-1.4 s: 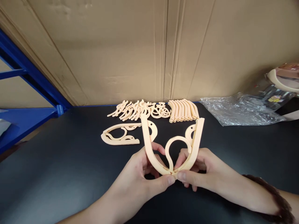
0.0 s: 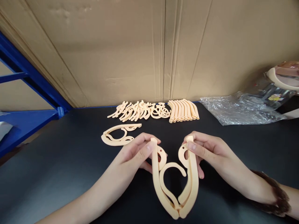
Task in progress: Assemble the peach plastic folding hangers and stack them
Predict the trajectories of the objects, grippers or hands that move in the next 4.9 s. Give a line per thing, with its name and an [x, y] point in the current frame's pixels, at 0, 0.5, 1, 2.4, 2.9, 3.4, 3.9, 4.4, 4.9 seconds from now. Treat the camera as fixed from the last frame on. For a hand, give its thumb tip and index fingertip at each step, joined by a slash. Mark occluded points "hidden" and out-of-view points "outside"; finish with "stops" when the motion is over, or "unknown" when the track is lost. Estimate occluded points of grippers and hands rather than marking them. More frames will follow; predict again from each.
peach folding hanger: [175, 180] [165, 176] [164, 171] [119, 133] [121, 133] [120, 133] [120, 134] [157, 135] [176, 148]
left hand: [160, 145]/[160, 147] [167, 156]/[158, 140] [160, 158]/[167, 135] [116, 140]/[130, 119] [119, 142]/[129, 126] [113, 138]/[117, 123] [115, 128]/[108, 132] [154, 127]/[144, 126] [163, 152]/[168, 155]
right hand: [185, 143]/[187, 156] [179, 158]/[181, 158] [176, 164]/[180, 157] [186, 148]/[185, 152] [185, 154]/[186, 159] [186, 156]/[187, 163] [185, 157]/[187, 164] [179, 139]/[175, 129] [211, 144]/[194, 139]

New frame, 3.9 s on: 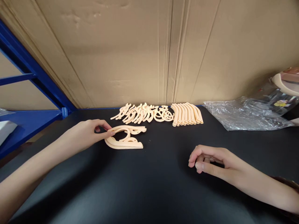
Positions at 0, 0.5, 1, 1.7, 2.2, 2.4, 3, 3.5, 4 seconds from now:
peach folding hanger: [124, 136] [165, 140] [183, 154] [177, 151] [181, 162] [183, 154] [184, 171] [187, 179] [179, 175]
left hand: [119, 130]/[111, 134] [163, 132]/[151, 131] [171, 158]/[176, 161] [168, 163]/[166, 166] [163, 163]/[172, 165] [159, 160]/[182, 158] [164, 149]/[160, 139] [201, 208]/[184, 145] [177, 201]/[181, 142]
right hand: [192, 163]/[192, 170] [188, 144]/[182, 134] [220, 151]/[203, 145] [200, 168]/[185, 152] [201, 170]/[188, 168] [201, 173]/[192, 171] [223, 202]/[194, 191] outside [223, 173]/[223, 161]

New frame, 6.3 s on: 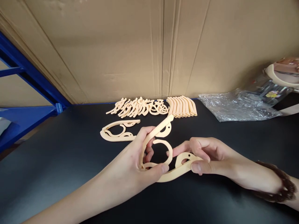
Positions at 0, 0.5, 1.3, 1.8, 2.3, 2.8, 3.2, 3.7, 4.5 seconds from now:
peach folding hanger: [165, 154] [164, 145] [165, 146] [167, 152] [167, 166] [170, 163] [168, 163] [116, 125] [118, 129]
left hand: [168, 160]/[162, 132] [155, 139]/[159, 131] [155, 139]/[157, 125] [170, 169]/[158, 122] [169, 182]/[172, 134] [166, 173]/[171, 147] [164, 181]/[172, 142] [113, 136]/[125, 110] [119, 139]/[125, 119]
right hand: [190, 166]/[213, 165] [188, 152]/[208, 153] [192, 156]/[200, 159] [189, 161]/[196, 157] [182, 167]/[189, 158] [187, 156]/[188, 160] [189, 153]/[190, 156] [189, 152]/[191, 155] [187, 159]/[187, 164]

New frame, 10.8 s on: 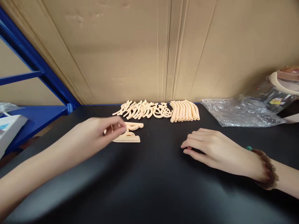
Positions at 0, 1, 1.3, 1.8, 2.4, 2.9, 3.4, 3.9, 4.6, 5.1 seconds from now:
peach hooked hanger end piece: [121, 110] [123, 103] [150, 116] [170, 150] [168, 150] [168, 150] [172, 149] [170, 146] stops
peach hooked hanger end piece: [125, 110] [125, 110] [125, 110] [125, 110] [123, 108] [127, 96] [170, 141] [168, 152] [170, 150] [171, 150]
left hand: [126, 133]/[122, 136] [122, 108]/[122, 104] [147, 123]/[149, 121] [157, 125]/[150, 128] [126, 110]/[119, 116] [128, 108]/[123, 113] [161, 152]/[158, 163] [164, 160]/[162, 161] [163, 159]/[168, 151] [162, 156]/[169, 152]
right hand: [187, 150]/[185, 152] [185, 144]/[182, 147] [185, 139]/[178, 124] [185, 141]/[180, 144] [183, 144]/[180, 147] [183, 143]/[179, 145] [183, 144]/[179, 144] [183, 143]/[179, 139] [188, 142]/[182, 142] [186, 141]/[182, 142]

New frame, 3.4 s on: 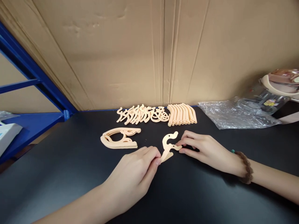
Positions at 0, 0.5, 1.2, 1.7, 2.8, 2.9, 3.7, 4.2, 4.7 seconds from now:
peach hooked hanger end piece: [167, 147] [166, 158] [168, 156] stops
left hand: [158, 159]/[156, 170] [162, 167]/[160, 167] [161, 165]/[166, 157] [159, 162]/[167, 158] [159, 165]/[170, 159] stops
right hand: [180, 149]/[177, 149] [180, 148]/[177, 143] [185, 147]/[179, 147] [183, 146]/[180, 147] [190, 128]/[190, 129] [194, 121]/[192, 120] [194, 122]/[196, 123] [192, 125]/[192, 121] [194, 121]/[199, 124]

